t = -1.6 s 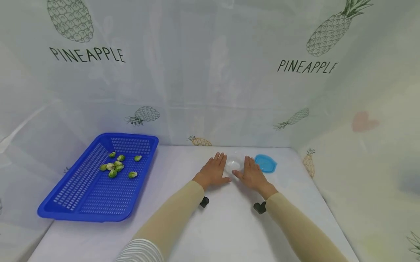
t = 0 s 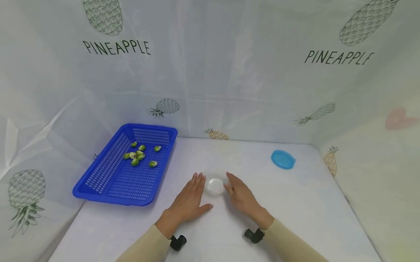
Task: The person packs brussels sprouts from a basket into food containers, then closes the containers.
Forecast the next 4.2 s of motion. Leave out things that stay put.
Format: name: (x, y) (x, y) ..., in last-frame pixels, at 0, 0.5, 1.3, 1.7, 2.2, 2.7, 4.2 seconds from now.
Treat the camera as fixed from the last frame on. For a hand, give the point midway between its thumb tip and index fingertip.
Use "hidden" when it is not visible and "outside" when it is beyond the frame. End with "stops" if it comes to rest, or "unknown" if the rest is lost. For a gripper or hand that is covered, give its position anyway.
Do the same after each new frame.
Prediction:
left hand: (209, 193) (208, 197) (207, 197) (206, 197) (205, 186) (160, 154) (150, 154)

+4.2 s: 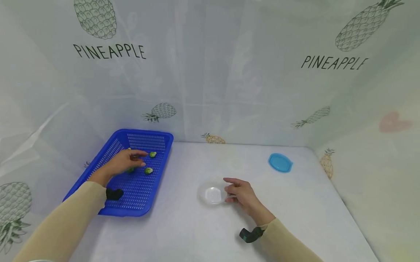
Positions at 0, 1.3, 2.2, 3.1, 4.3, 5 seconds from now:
green brussels sprout: (149, 170) (149, 170) (144, 158) (146, 154) (187, 171) (203, 180)
left hand: (144, 161) (151, 171) (144, 160) (145, 155) (187, 173) (204, 182)

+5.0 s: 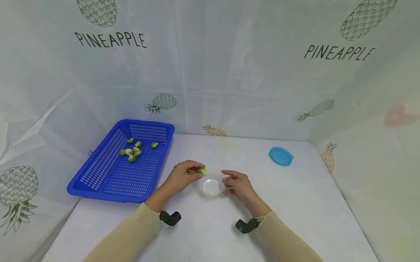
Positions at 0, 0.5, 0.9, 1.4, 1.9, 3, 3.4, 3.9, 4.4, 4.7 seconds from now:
green brussels sprout: (202, 171) (210, 175) (215, 178) (217, 182) (217, 186) stops
left hand: (204, 173) (213, 177) (217, 180) (219, 184) (218, 184) (215, 173) (207, 162) (185, 146) (152, 132) (133, 129)

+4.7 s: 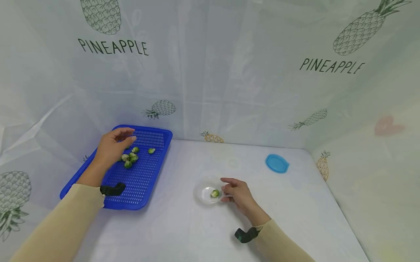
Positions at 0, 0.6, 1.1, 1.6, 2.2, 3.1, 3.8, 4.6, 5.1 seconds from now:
green brussels sprout: (128, 164) (128, 164) (128, 164) (128, 164) (132, 167) (138, 169) (141, 162) (141, 152) (144, 152)
left hand: (132, 134) (127, 145) (129, 151) (130, 159) (132, 162) (140, 172) (141, 165) (140, 153) (143, 152)

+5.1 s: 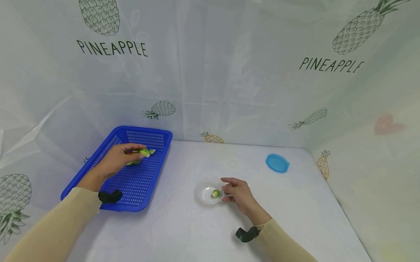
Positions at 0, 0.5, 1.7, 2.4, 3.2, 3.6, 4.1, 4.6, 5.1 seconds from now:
green brussels sprout: (144, 153) (154, 154) (189, 169) (203, 179) (207, 184) stops
left hand: (143, 153) (151, 154) (188, 172) (204, 181) (209, 187) stops

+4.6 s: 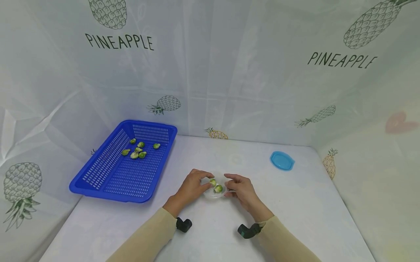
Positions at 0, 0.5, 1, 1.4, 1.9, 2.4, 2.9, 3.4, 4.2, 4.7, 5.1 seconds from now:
left hand: (214, 184) (214, 184) (212, 180) (211, 173) (202, 159) (177, 143) (143, 130) (138, 136) (136, 152) (136, 155) (137, 157)

